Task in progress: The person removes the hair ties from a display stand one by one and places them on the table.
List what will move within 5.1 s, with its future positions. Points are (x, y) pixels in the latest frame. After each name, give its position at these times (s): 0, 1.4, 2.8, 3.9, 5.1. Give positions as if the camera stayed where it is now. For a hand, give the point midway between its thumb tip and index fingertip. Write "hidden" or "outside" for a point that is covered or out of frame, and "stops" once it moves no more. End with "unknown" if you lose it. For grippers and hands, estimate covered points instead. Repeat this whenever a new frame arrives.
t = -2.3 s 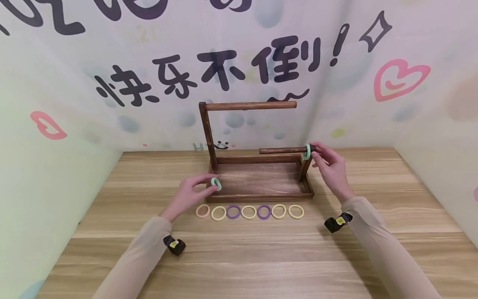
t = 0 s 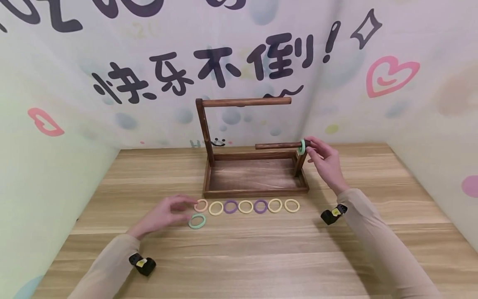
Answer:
left hand: (194, 210) (246, 171) (294, 136) (304, 143) (300, 144)

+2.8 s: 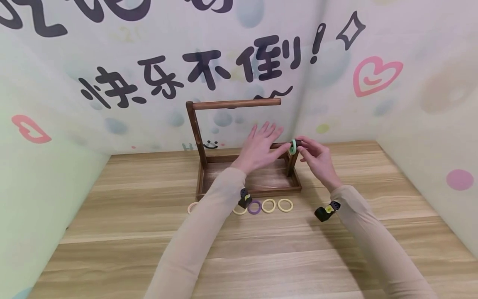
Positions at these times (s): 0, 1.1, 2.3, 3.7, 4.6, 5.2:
mint green hair tie: (294, 147) (294, 145) (292, 144) (257, 145) (234, 150) (222, 162)
left hand: (285, 137) (295, 143) (291, 144) (259, 145) (236, 150) (225, 162)

